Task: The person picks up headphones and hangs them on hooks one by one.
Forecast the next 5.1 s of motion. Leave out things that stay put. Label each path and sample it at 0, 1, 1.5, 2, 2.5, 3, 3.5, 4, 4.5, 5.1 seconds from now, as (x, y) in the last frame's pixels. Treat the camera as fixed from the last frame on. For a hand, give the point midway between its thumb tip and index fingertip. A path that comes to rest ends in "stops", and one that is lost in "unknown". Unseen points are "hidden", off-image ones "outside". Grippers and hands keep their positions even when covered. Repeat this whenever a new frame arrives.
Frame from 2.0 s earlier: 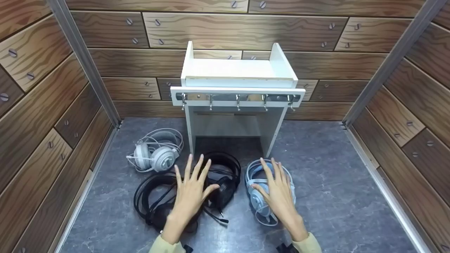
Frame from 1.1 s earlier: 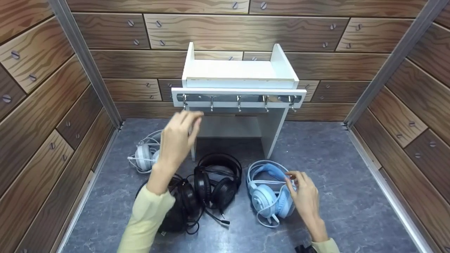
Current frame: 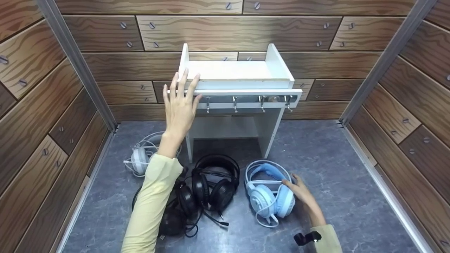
light blue headphones: (269, 191) (269, 191) (267, 190) (268, 190) (273, 182) (279, 176) (287, 164) (297, 151) (291, 146) (289, 143)
right hand: (293, 178) (289, 179) (290, 175) (292, 175) (300, 173) (307, 167) (318, 156) (328, 145) (320, 141) (316, 134)

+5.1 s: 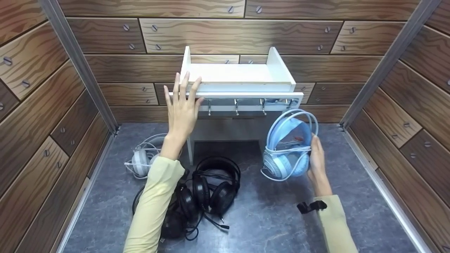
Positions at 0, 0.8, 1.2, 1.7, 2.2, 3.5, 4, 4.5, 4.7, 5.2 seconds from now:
light blue headphones: (290, 146) (285, 139) stops
right hand: (317, 138) (313, 132) (316, 132) (316, 133) (323, 140) (269, 162) (254, 170) (244, 179) stops

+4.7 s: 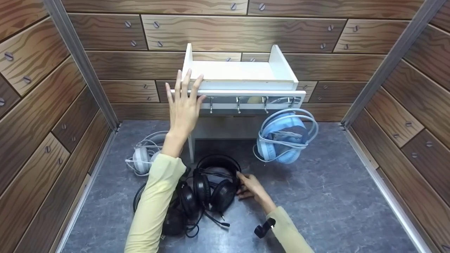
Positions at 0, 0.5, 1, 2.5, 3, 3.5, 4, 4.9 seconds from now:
black headphones: (217, 183) (218, 183) (223, 181) (230, 173) (240, 169) (248, 164) (259, 156) (258, 145)
right hand: (243, 178) (244, 176) (251, 173) (264, 159) (276, 155) (284, 153) (297, 146) (292, 139)

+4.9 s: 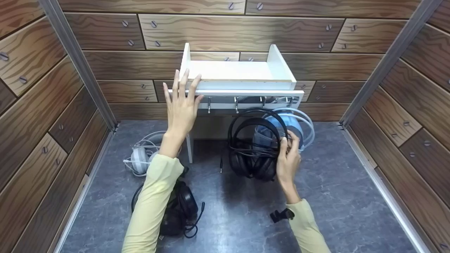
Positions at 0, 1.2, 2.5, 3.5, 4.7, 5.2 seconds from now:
left hand: (210, 90) (210, 90) (210, 90) (210, 101) (146, 180) (141, 202)
right hand: (291, 138) (298, 145) (285, 86) (275, 85) stops

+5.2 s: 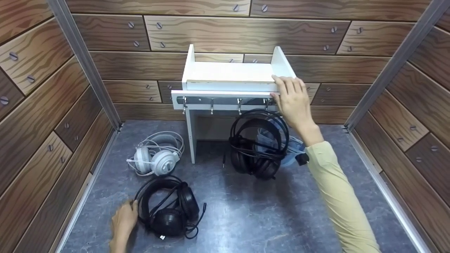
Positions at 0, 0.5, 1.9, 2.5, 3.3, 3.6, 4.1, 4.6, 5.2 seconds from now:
black headphones: (167, 206) (167, 207) (181, 204) (186, 203) (208, 184) (219, 177) (229, 165) (235, 153) (233, 150)
left hand: (143, 202) (145, 202) (159, 185) (170, 176) (192, 149) (205, 142) (221, 130) (229, 122) (228, 121)

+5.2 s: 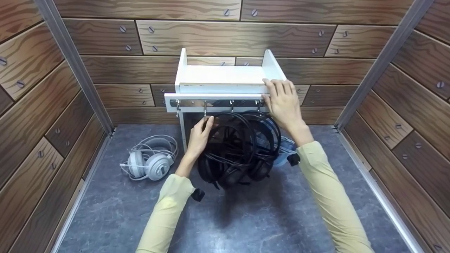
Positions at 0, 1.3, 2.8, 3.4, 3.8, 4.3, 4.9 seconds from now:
white headphones: (151, 159) (151, 159) (151, 159) (151, 157) (151, 163) (155, 172) (160, 184)
left hand: (221, 123) (218, 122) (160, 158) (165, 164) (167, 166) (173, 175) (181, 187)

